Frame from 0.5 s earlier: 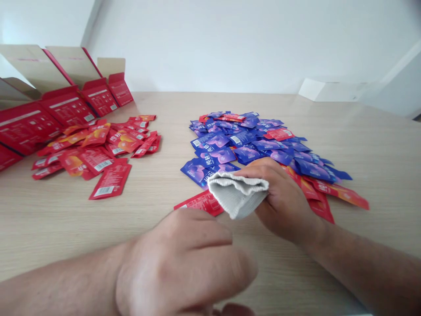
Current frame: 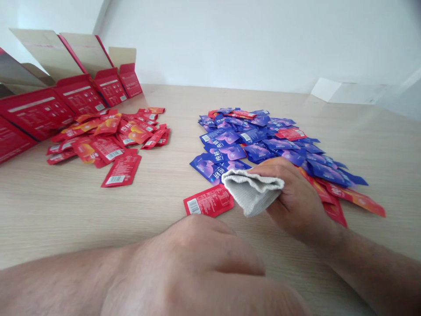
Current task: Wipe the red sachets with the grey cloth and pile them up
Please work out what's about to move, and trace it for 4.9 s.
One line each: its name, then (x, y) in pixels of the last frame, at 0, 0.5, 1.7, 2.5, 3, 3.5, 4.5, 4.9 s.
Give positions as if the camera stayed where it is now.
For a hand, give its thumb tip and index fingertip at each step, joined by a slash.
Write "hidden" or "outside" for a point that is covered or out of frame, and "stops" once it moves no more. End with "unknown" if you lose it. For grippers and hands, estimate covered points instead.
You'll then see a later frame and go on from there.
grey cloth: (252, 190) (251, 191) (253, 182) (227, 219) (233, 204) (229, 219) (231, 207) (233, 206)
red sachet: (209, 202) (209, 202) hidden (218, 198) (219, 194) (219, 198) (220, 192) (220, 194)
right hand: (258, 188)/(249, 175) (260, 185)/(249, 174) (265, 181)/(253, 168) (243, 207)/(228, 206) (244, 206)/(229, 203) (242, 210)/(228, 209) (243, 209)/(229, 206) (244, 207)/(230, 204)

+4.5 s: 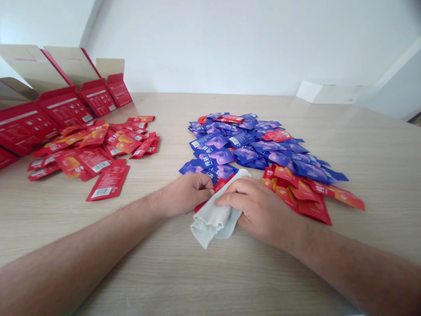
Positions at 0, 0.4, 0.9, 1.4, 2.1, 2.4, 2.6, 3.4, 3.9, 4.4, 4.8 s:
grey cloth: (216, 214) (218, 213) (211, 239) (213, 220) (212, 226) (211, 238) (215, 218) (212, 231) (211, 234) (217, 213) (218, 216)
right hand: (227, 215)/(213, 213) (228, 213)/(214, 211) (224, 223)/(212, 221) (226, 218)/(212, 216) (224, 219)/(212, 217) (223, 225)/(211, 223) (227, 216)/(214, 214) (225, 222)/(212, 220) (224, 223)/(211, 221) (228, 212)/(215, 209) (229, 213)/(215, 211)

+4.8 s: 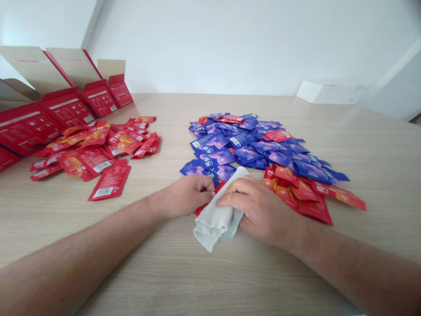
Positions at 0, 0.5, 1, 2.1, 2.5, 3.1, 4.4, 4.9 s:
grey cloth: (218, 215) (214, 234) (216, 217) (215, 220) (216, 217) (213, 231) (219, 214) (219, 214)
red sachet: (207, 202) (207, 208) (206, 203) (206, 204) (206, 202) (207, 207) (65, 129) hidden
left hand: (213, 197)/(211, 201) (213, 197)/(210, 201) (213, 197)/(211, 201) (214, 197)/(211, 201) (214, 197)/(211, 201) (214, 197)/(211, 202) (59, 127)/(65, 131) unknown
right hand: (230, 212)/(216, 210) (226, 221)/(215, 220) (227, 215)/(215, 214) (227, 219)/(214, 216) (228, 216)/(214, 214) (225, 222)/(214, 219) (235, 205)/(215, 199) (234, 205)/(216, 201)

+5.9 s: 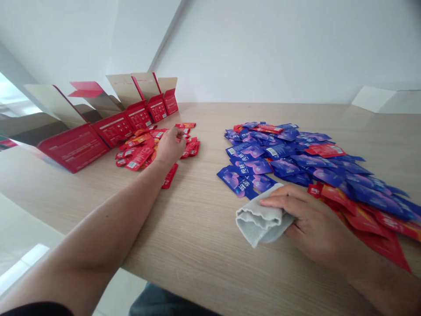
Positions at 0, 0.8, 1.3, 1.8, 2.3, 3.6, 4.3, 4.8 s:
grey cloth: (263, 219) (263, 220) (266, 226) (267, 227) (264, 231) (266, 255) (273, 225) (259, 216)
red sachet: (314, 190) (314, 190) (314, 190) (314, 190) (314, 190) (318, 184) (248, 201) (246, 203)
left hand: (182, 139)/(184, 136) (173, 133)/(178, 127) unknown
right hand: (279, 213)/(260, 205) (278, 217)/(260, 207) (285, 221)/(264, 209) (287, 218)/(269, 209) (282, 225)/(266, 216) (278, 248)/(265, 242) (287, 218)/(270, 208) (269, 217)/(257, 212)

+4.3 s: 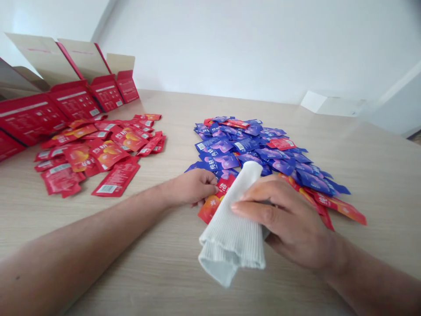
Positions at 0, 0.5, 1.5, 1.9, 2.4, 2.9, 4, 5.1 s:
grey cloth: (234, 230) (224, 217) (226, 221) (224, 223) (225, 233) (225, 227) stops
red sachet: (214, 202) (212, 204) (225, 193) (226, 192) (214, 214) stops
left hand: (221, 193)/(215, 195) (221, 201)/(218, 205) (223, 204)/(220, 211) (226, 202)/(221, 208) (224, 203)/(221, 208) (225, 205)/(221, 210) (225, 205)/(222, 208) (226, 202)/(221, 206)
right hand: (248, 219)/(231, 212) (234, 215)/(222, 213) (238, 215)/(226, 211) (234, 220)/(222, 217) (238, 224)/(222, 223) (240, 222)/(223, 222) (238, 221)/(223, 220) (235, 224)/(223, 221)

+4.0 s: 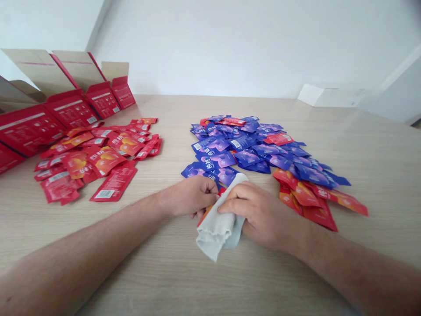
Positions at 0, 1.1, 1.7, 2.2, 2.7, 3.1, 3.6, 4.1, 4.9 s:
grey cloth: (220, 222) (220, 223) (216, 244) (220, 222) (218, 235) (218, 237) (219, 225) (221, 226) (219, 237)
right hand: (232, 219)/(218, 219) (230, 222)/(217, 220) (228, 233)/(217, 232) (231, 221)/(218, 217) (232, 227)/(218, 225) (232, 227)/(218, 225) (234, 221)/(220, 218) (236, 220)/(220, 218) (232, 227)/(219, 224)

